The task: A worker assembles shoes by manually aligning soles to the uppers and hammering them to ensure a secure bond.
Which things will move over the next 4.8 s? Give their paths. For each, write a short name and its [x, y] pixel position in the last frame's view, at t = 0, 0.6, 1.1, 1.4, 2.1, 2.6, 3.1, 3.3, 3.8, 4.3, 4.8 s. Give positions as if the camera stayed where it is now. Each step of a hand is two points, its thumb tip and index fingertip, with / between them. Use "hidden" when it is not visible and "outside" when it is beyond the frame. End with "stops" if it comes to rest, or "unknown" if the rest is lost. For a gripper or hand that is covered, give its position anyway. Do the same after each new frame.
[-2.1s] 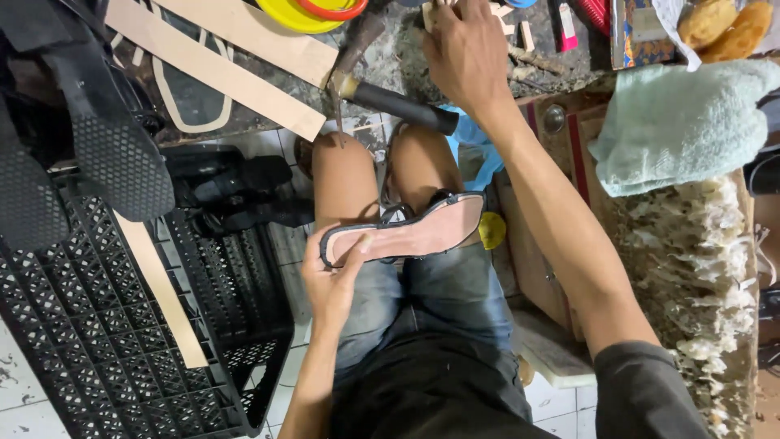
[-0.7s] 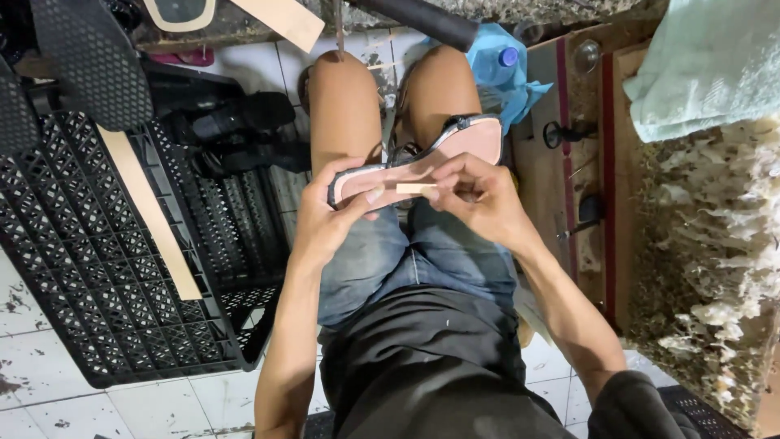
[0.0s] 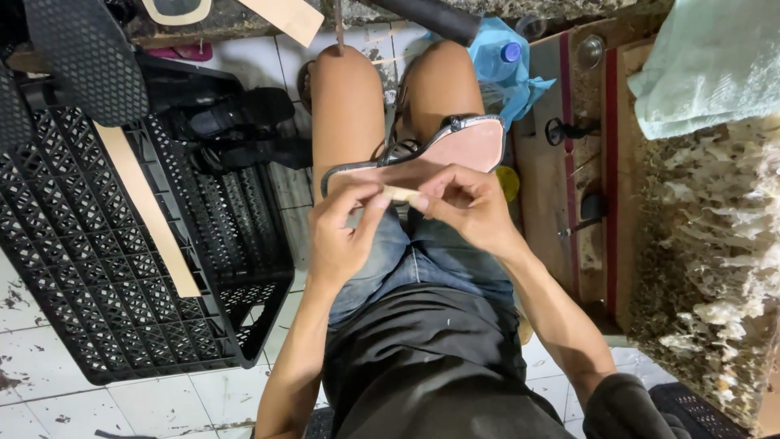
black strappy sandal upper with pink insole board: [417, 169] [416, 173] [420, 170] [420, 168] [421, 159] [430, 155] stops
small beige strip: [401, 194] [394, 193] [396, 192] [404, 186] [397, 184] [406, 176] [398, 172] [399, 174] [393, 171] stops
small beige strip: hidden hidden hidden hidden hidden hidden hidden hidden hidden [451, 24] [437, 50]
left hand: [391, 190]/[388, 176] [356, 180]/[341, 163] [391, 189]/[361, 154] [389, 182]/[362, 152] [391, 177]/[366, 144] [389, 170]/[370, 139] [379, 159]/[364, 133] [381, 161]/[364, 135] [383, 115]/[368, 96] [429, 24]/[437, 20] [424, 44]/[422, 28]
right hand: [417, 200]/[420, 190] [409, 196]/[419, 180] [414, 191]/[426, 175] [419, 165]/[428, 145] [413, 173]/[414, 145] outside outside outside outside [442, 34]/outside [451, 59]/[450, 39]

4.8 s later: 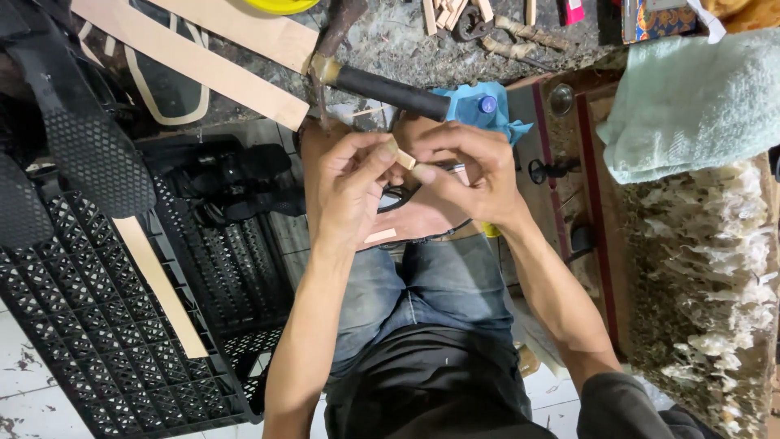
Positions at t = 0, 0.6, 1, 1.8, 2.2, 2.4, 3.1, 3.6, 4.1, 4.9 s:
black strappy sandal upper with pink insole board: [412, 219] [412, 219] [412, 219] [412, 219] [412, 219] [412, 219] [401, 237] stops
small beige strip: [380, 235] [380, 235] [380, 235] [380, 235] [380, 235] [380, 235] [390, 248] stops
small beige strip: [403, 157] [412, 156] [423, 144] [458, 145] [425, 250] [421, 299] [380, 255] [379, 254] [382, 251] [386, 248]
left hand: [393, 150]/[391, 136] [402, 151]/[396, 135] [432, 154]/[414, 122] [394, 58]/[394, 24] [412, 256]/[414, 241] [406, 301]/[408, 288] [355, 260]/[333, 237] [364, 260]/[353, 238] [355, 250]/[350, 235] [369, 247]/[350, 237]
right hand: [415, 169]/[413, 153] [422, 164]/[416, 164] [432, 153]/[429, 154] [479, 158]/[466, 160] [444, 255]/[433, 241] [439, 299]/[426, 288] [393, 246]/[390, 241] [390, 251]/[398, 238] [392, 250]/[403, 238] [393, 246]/[398, 229]

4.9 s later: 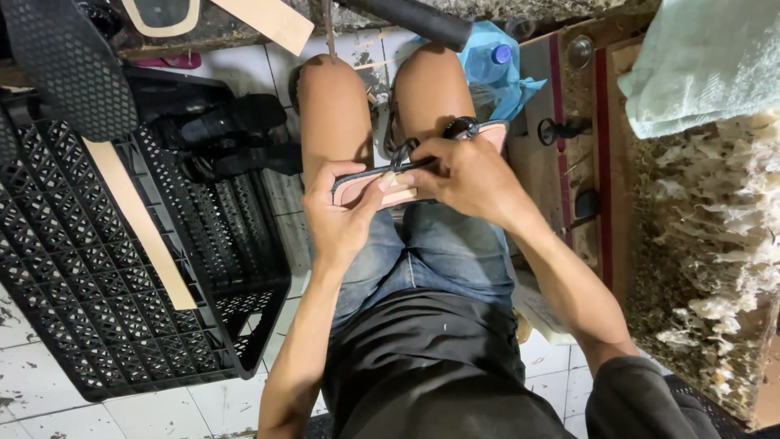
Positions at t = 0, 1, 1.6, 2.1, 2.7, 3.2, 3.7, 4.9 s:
black strappy sandal upper with pink insole board: [417, 178] [479, 229] [590, 245] [699, 260] [769, 237] [545, 228] [448, 239] [439, 242]
small beige strip: [399, 195] [455, 233] [543, 232] [637, 238] [720, 214] hidden hidden hidden
small beige strip: [397, 182] hidden [607, 238] [725, 249] outside hidden hidden hidden
black block-heeled sole: hidden hidden hidden outside outside [600, 325] [465, 316] [467, 312]
left hand: [379, 180]/[358, 168] [484, 202]/[481, 161] [602, 231]/[607, 196] [743, 234]/[736, 193] outside [575, 233]/[566, 154] [431, 231]/[456, 197] [420, 246]/[452, 225]
right hand: [406, 177]/[412, 161] [500, 231]/[524, 171] outside unknown

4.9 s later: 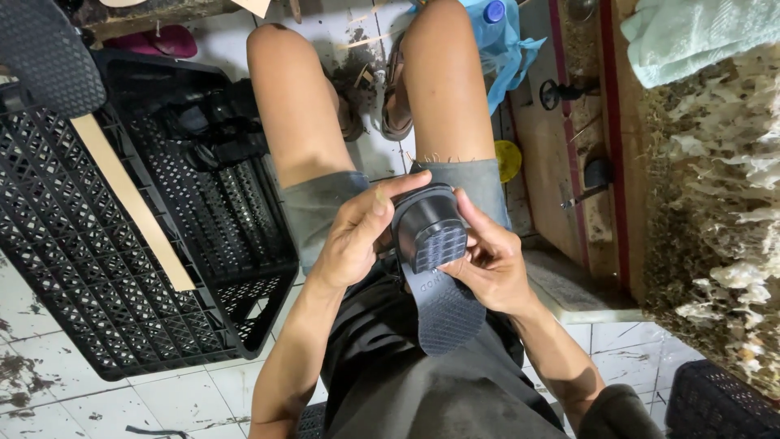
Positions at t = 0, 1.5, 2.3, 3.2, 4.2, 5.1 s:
black strappy sandal upper with pink insole board: [408, 199] [406, 215] [391, 232] [425, 209] [430, 209] [436, 203]
black block-heeled sole: [436, 271] [442, 271] [431, 276] [437, 238] [440, 237] [440, 230]
left hand: [381, 200]/[418, 178] [438, 248]/[424, 183] [416, 249]/[400, 199] [404, 255]/[410, 226] [410, 255]/[408, 236] [419, 249]/[409, 232]
right hand: [442, 262]/[462, 190] [444, 267]/[462, 202] [431, 294]/[436, 206] [456, 248]/[453, 227] [437, 245]/[445, 240] [443, 226]/[456, 222]

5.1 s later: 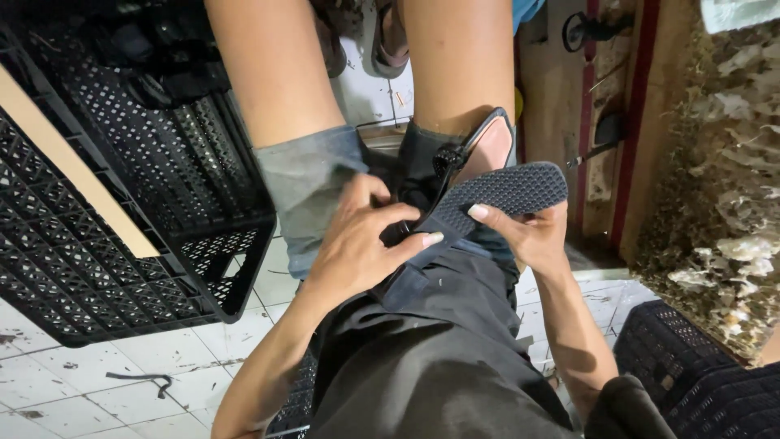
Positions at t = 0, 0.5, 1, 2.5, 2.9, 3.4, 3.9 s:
black strappy sandal upper with pink insole board: [453, 180] [458, 179] [457, 168] [405, 198] [399, 198] [399, 199] [385, 203]
black block-heeled sole: [461, 217] [457, 215] [458, 206] [412, 250] [409, 248] [409, 250] [398, 256]
left hand: [432, 238]/[419, 215] [449, 224]/[427, 209] [453, 219]/[431, 210] [407, 247]/[391, 208] [394, 247]/[387, 213] [395, 247]/[386, 223] [388, 241]/[364, 245]
right hand: [460, 208]/[476, 204] [467, 201]/[484, 198] [491, 183]/[513, 178] [459, 218]/[470, 198] [451, 214]/[468, 192] [453, 211]/[469, 193] [440, 218]/[460, 204]

